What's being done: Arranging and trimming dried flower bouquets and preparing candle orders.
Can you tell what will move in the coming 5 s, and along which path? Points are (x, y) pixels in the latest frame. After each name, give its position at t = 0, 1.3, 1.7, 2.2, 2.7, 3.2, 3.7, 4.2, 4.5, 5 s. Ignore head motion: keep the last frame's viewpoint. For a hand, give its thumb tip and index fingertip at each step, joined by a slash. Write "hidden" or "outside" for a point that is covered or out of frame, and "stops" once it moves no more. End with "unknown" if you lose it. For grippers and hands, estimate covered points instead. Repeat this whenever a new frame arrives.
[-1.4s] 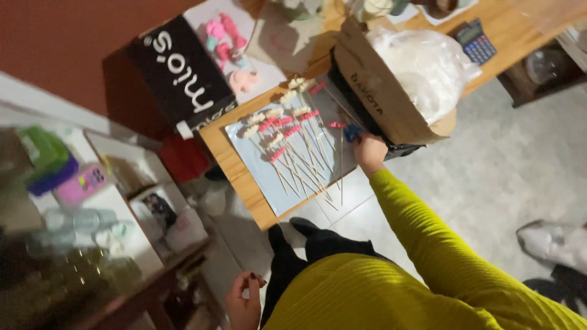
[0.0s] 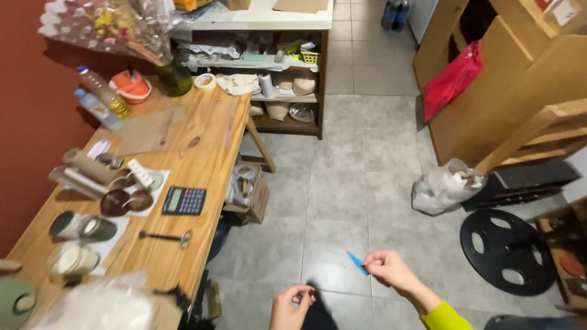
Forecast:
blue-handled scissors: (359, 264) (323, 42) (292, 33) (255, 31) (240, 44) (232, 43) (233, 44) outside outside outside
dusty pink dried bouquet in clear cellophane: (142, 27) (142, 27) (142, 27) (142, 27) (142, 27) (142, 27) (142, 27) (142, 27) (147, 20) (151, 17)
left hand: (310, 293)/(313, 292) (297, 37)/(293, 33) (238, 23)/(232, 20) (184, 19)/(172, 14) (166, 30)/(152, 27) (153, 38)/(149, 38) (159, 27)/(152, 26) (159, 34)/(148, 32) (157, 35)/(153, 33) (159, 31)/(155, 29)
right hand: (368, 266)/(365, 268) (330, 46)/(332, 42) (298, 36)/(300, 35) (261, 33)/(263, 34) (246, 47)/(248, 48) (239, 46)/(241, 46) (240, 47)/(242, 47) (205, 3)/(197, 0) (170, 2)/outside (174, 0)/outside

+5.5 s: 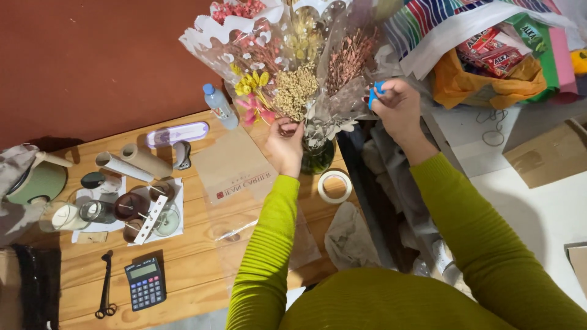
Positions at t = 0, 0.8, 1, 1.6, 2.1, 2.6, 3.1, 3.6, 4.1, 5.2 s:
blue-handled scissors: (374, 92) (380, 92) (379, 95) (384, 90) (390, 142) (339, 210) (332, 193) stops
grey-green dried leafy sprig: (327, 130) (327, 130) (327, 130) (327, 130) (327, 130) (327, 130) (319, 129) (319, 130) (316, 120) (229, 233)
dusty pink dried bouquet in clear cellophane: (349, 68) (355, 65) (352, 68) (355, 68) (347, 64) (347, 64) (347, 64) (349, 65) (343, 51) (358, 72)
left hand: (301, 123)/(291, 119) (310, 119)/(275, 100) (307, 115)/(278, 105) (299, 118)/(290, 122) (298, 120)/(290, 122) (294, 138)/(286, 121) (297, 138)/(295, 132) (299, 146)/(298, 140) (296, 142)/(293, 139) (218, 238)/(211, 233)
right hand: (373, 100)/(381, 90) (376, 102)/(382, 93) (375, 105)/(381, 97) (376, 101)/(381, 94) (374, 147)/(380, 145) (345, 211)/(344, 208) (344, 209)/(343, 201) (344, 125)/(348, 97) (345, 108)/(346, 92) (349, 118)/(351, 98)

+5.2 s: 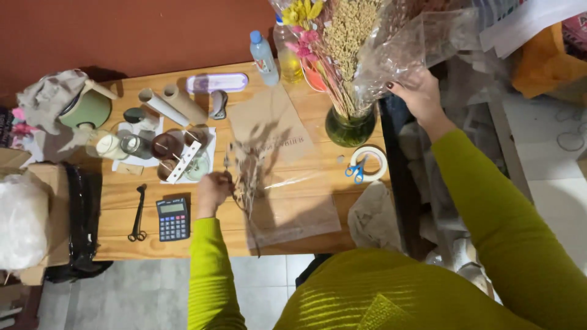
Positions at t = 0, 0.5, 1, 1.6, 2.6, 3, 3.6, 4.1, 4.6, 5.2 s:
dusty pink dried bouquet in clear cellophane: (417, 32) (416, 15) (439, 4) (274, 119) (257, 166) (258, 156) stops
yellow and pink dried flower bunch: (305, 39) (305, 39) (305, 39) (305, 39) (305, 39) (305, 39) (305, 39) (303, 34) (293, 56) (296, 55)
cream dried flower bunch: (353, 32) (353, 32) (353, 32) (353, 32) (353, 32) (357, 21) (357, 22) (370, 4) (368, 3) outside
left hand: (233, 186)/(227, 180) (240, 170)/(226, 160) (339, 101)/(321, 81) (275, 202)/(265, 186) (260, 207)/(255, 196) (287, 206)/(287, 193) (304, 160)/(295, 142) (329, 76)/(322, 73) (325, 85)/(317, 74) (327, 88)/(321, 82)
right hand: (391, 85)/(399, 62) (396, 79)/(395, 71) (417, 62)/(421, 63) (321, 160)/(316, 149) (353, 122)/(352, 115) (341, 68)/(351, 57) (341, 64)/(352, 55) (346, 57)/(357, 46) (344, 59)/(357, 45) (352, 51)/(364, 38)

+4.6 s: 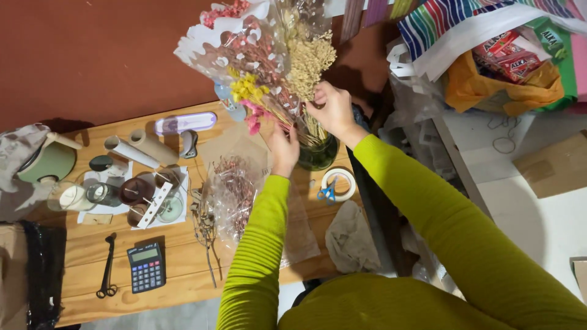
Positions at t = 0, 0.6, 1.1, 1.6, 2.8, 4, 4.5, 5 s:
yellow and pink dried flower bunch: (254, 107) (260, 104) (262, 105) (258, 109) (286, 123) (265, 113) (265, 113) hidden
cream dried flower bunch: (310, 62) (319, 52) (344, 56) (343, 56) (326, 55) (326, 46) (326, 46) hidden
red dried bouquet in white-edged patterned wrap: (237, 53) (243, 52) (248, 53) (242, 53) (243, 69) (227, 53) (227, 53) hidden
left hand: (293, 126)/(285, 116) (296, 128)/(291, 123) (301, 127)/(291, 119) (300, 133)/(287, 117) (311, 152)/(287, 129) (302, 152)/(283, 129) (318, 193)/(307, 177) (544, 321)/(535, 296)
right hand: (305, 102)/(315, 90) (312, 95)/(321, 83) (329, 100)/(334, 86) (327, 100)/(330, 87) (318, 102)/(317, 94) (362, 129)/(360, 117) outside outside

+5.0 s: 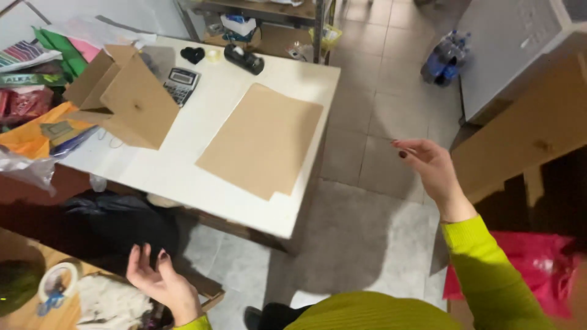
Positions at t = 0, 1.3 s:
right hand: (400, 156)/(396, 148) outside

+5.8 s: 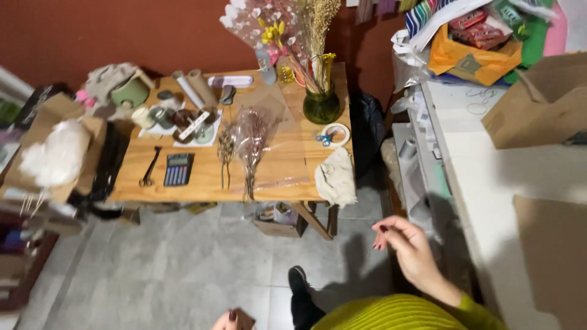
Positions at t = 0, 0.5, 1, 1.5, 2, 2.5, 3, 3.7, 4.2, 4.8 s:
yellow and pink dried flower bunch: (275, 46) (275, 46) (275, 46) (274, 51) (290, 32) (295, 36) (296, 41) outside (272, 108) (278, 110)
cream dried flower bunch: (321, 20) (321, 20) (319, 21) (323, 12) (319, 11) (311, 28) stops
red dried bouquet in white-edged patterned wrap: (257, 20) (257, 20) (254, 20) (260, 18) (260, 6) stops
right hand: (386, 231)/(376, 229) (350, 116)/(349, 111) (314, 63)/(323, 56) (314, 52)/(322, 48) (323, 69)/(321, 54) (310, 79)/(312, 71) (309, 80)/(310, 77) (295, 38)/(301, 48) (276, 145)/(279, 150) (288, 149)/(291, 145)

